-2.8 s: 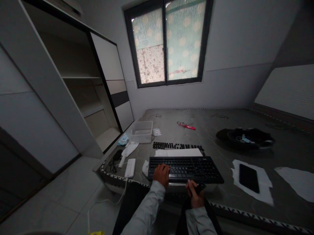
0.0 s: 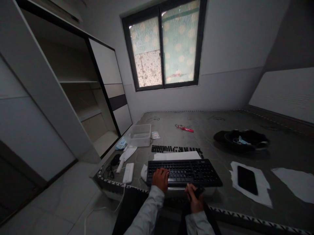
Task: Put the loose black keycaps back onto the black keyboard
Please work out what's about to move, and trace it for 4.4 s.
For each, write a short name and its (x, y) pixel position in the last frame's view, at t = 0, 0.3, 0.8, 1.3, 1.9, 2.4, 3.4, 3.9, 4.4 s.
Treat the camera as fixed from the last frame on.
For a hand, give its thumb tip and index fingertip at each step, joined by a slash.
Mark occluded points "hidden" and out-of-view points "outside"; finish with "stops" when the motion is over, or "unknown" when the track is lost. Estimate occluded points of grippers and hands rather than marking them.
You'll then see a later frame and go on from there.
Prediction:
black-handled prying tool: (199, 191) (198, 191) (196, 190) (177, 165) (173, 160) (170, 160) (174, 172) (176, 180) (178, 186)
right hand: (188, 185)/(187, 192) (188, 185)/(188, 192) (187, 181)/(187, 189) (177, 158)/(177, 163) (168, 157)/(170, 162) (164, 158)/(166, 164) unknown

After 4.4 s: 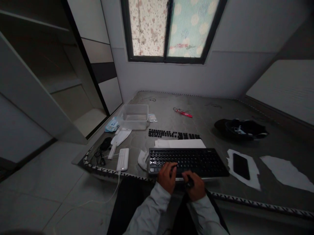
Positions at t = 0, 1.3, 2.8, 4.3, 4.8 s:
black-handled prying tool: (189, 181) (189, 176) (183, 173) (182, 174) (182, 180)
black keycap: (176, 166) (182, 170) hidden hidden hidden
right hand: (183, 175)/(182, 177) (186, 171)/(184, 168) (183, 165)/(181, 167) (183, 166)/(180, 168) (183, 172)/(180, 171)

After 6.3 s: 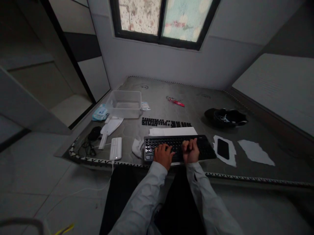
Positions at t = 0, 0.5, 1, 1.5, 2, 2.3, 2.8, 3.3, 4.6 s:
black-handled prying tool: (189, 148) (185, 139) (182, 137) (178, 136) (180, 145) (179, 145) (178, 144) (183, 142) (194, 153)
black keyboard: (180, 148) (178, 148) (178, 148) (178, 148) (178, 148) (178, 148) (179, 149) (180, 148) (186, 148)
black keycap: hidden hidden hidden hidden hidden hidden hidden (172, 149) (167, 131)
left hand: (174, 153)/(172, 147) (173, 153)/(172, 147) (169, 153)/(172, 148) (167, 154)/(170, 148) (167, 150)/(170, 148) (167, 151)/(171, 149) (172, 153)/(171, 148) (172, 151)/(171, 148) (168, 132)/(165, 130)
right hand: (196, 139)/(191, 149) (188, 132)/(184, 144) (178, 131)/(177, 142) (173, 133)/(173, 139) (174, 141)/(175, 148) unknown

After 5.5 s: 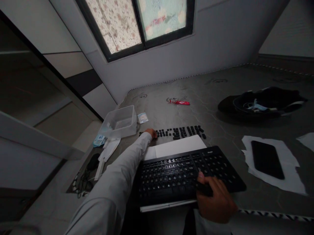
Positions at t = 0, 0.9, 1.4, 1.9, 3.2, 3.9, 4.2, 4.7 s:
black-handled prying tool: (203, 187) (203, 186) (202, 186) (203, 185) (205, 185) (205, 191) (225, 209) (180, 179)
left hand: (157, 137)/(155, 136) (156, 136)/(154, 134) (156, 139)/(156, 137) (157, 138)/(157, 137) (156, 135)/(157, 135) (159, 155)/(160, 154) (169, 183)/(164, 172) (171, 189)/(167, 179)
right hand: (200, 175)/(202, 187) (198, 174)/(201, 187) (198, 174)/(199, 185) (198, 173)/(200, 185) (199, 173)/(200, 184) (197, 182)/(198, 188) (215, 193)/(208, 198) (179, 166)/(182, 180)

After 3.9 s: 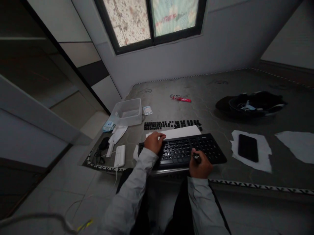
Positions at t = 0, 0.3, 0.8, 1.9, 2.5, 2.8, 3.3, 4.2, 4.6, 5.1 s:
black-handled prying tool: (197, 157) (209, 165) (180, 148) hidden (174, 150) (174, 153) (171, 149) (173, 148) (171, 149) (171, 151)
black keyboard: (183, 151) (183, 151) (183, 151) (183, 151) (178, 153) (176, 153) (174, 153) (169, 154) stops
left hand: (165, 135)/(165, 136) (171, 154)/(168, 147) (172, 159)/(170, 153) (168, 160)/(167, 153) (165, 156)/(167, 154) (164, 157)/(167, 154) (168, 158)/(167, 152) (166, 155)/(167, 150) (165, 155)/(165, 153) (162, 154)/(162, 153)
right hand: (192, 151)/(192, 157) (204, 155)/(198, 162) (181, 140)/(182, 150) unknown

